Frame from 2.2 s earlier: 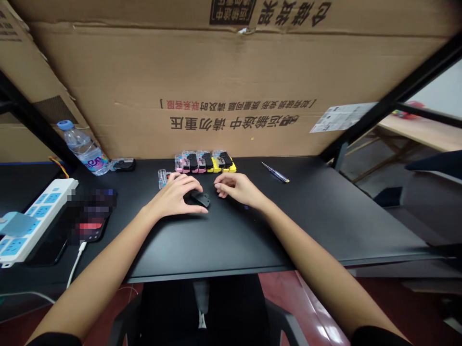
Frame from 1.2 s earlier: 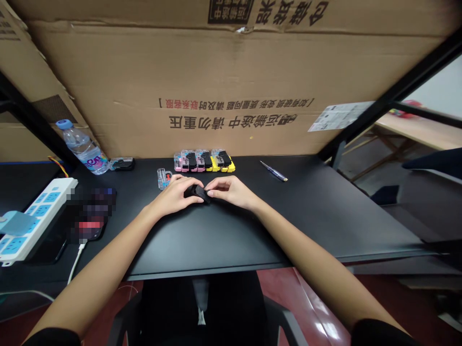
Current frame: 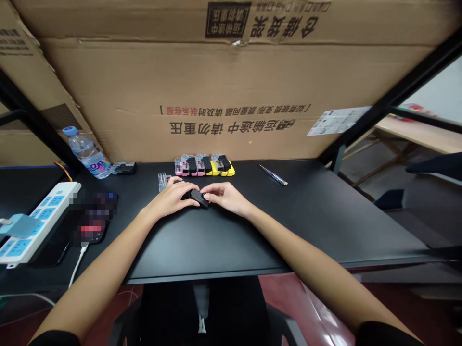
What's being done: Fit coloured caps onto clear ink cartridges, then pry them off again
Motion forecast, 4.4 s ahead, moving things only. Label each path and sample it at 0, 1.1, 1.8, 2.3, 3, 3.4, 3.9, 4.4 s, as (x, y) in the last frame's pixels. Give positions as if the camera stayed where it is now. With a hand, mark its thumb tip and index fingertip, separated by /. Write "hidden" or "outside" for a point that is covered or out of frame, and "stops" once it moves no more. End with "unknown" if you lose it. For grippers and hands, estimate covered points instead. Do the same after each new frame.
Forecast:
black cartridge cap: (199, 198) (206, 200) (207, 197) (208, 192) (215, 184) (215, 183) (210, 186) (206, 193)
clear ink cartridge: (163, 181) (170, 186) (173, 193) (183, 187) (190, 181) (190, 180) (192, 184) (195, 188)
left hand: (199, 204)/(200, 193) (168, 173)/(171, 174) (182, 196)/(170, 186) (190, 187)/(186, 190) (197, 185)/(195, 187) (193, 178)/(193, 187) (194, 180)/(193, 189) (198, 185)/(194, 192)
right hand: (202, 198)/(199, 194) (211, 182)/(210, 182) (201, 201)/(204, 188) (205, 197)/(205, 191) (207, 189)/(206, 182) (208, 184)/(206, 182) (206, 193)/(206, 185) (204, 199)/(201, 190)

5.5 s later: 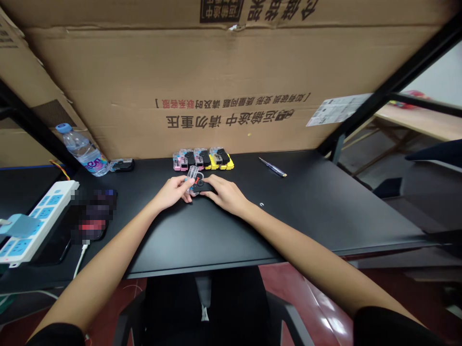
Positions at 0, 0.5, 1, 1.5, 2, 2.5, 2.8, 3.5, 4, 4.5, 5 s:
black cartridge cap: (204, 186) (206, 181) (204, 190) (206, 192) (205, 186) (196, 183) (203, 195) (204, 182) (207, 175) (200, 179) (203, 181)
clear ink cartridge: (193, 182) (192, 180) (195, 192) (198, 194) (196, 189) (186, 187) (194, 196) (194, 184) stops
left hand: (198, 179)/(195, 186) (193, 173)/(189, 182) (200, 182)/(192, 190) (202, 183)/(193, 189) (198, 177)/(191, 184) (194, 174)/(190, 179) (202, 183)/(197, 185) (195, 174)/(190, 179) (192, 171)/(188, 177) (201, 184)/(200, 176) (196, 184)/(206, 180)
right hand: (203, 192)/(199, 183) (206, 179)/(206, 171) (202, 182)/(205, 190) (202, 180)/(204, 185) (206, 174)/(206, 179) (208, 173)/(208, 180) (199, 186)/(198, 185) (207, 173)/(207, 173) (210, 171)/(210, 171) (204, 178)/(203, 175) (205, 177)/(204, 185)

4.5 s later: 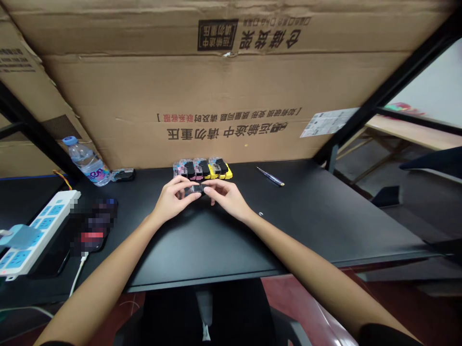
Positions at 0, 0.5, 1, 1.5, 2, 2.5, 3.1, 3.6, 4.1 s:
black cartridge cap: (199, 189) (202, 191) (218, 166) (219, 165) (217, 165) (218, 164) (212, 165) stops
clear ink cartridge: (191, 191) (193, 190) (208, 164) (208, 162) (206, 162) (208, 161) (202, 162) stops
left hand: (200, 194)/(199, 186) (195, 194)/(205, 190) (199, 200)/(205, 199) (197, 201)/(203, 204) (198, 201)/(202, 204) (198, 201)/(203, 204) (197, 200)/(201, 203) (182, 189)/(186, 188) (174, 186)/(168, 169)
right hand: (203, 188)/(202, 185) (204, 187)/(203, 195) (216, 168)/(217, 174) (230, 162)/(227, 169) (227, 167)/(223, 166) (213, 180)/(208, 175) (270, 176)/(271, 169) (256, 169)/(254, 164) (226, 176)/(219, 165)

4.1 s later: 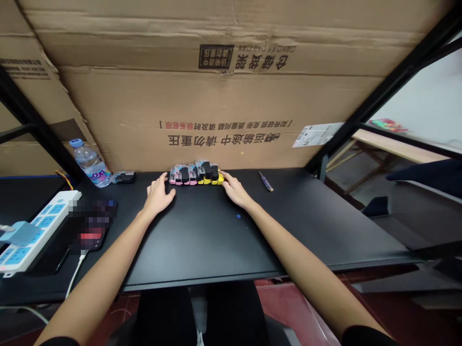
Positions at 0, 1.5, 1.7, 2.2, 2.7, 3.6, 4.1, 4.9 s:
left hand: (173, 189)/(168, 172) (163, 185)/(162, 176) (167, 188)/(161, 177) (169, 188)/(162, 178) stops

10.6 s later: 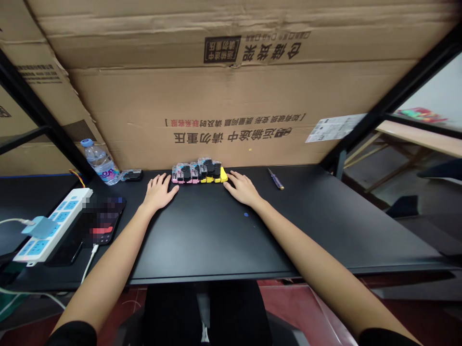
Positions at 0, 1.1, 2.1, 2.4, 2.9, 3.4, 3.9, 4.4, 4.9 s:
black cartridge cap: (209, 166) (209, 166) (209, 166) (209, 166) (209, 168) (210, 167) (222, 168) (207, 190) (207, 190)
clear ink cartridge: (202, 164) (202, 164) (202, 164) (202, 164) (201, 165) (203, 165) (213, 167) (199, 192) (194, 191)

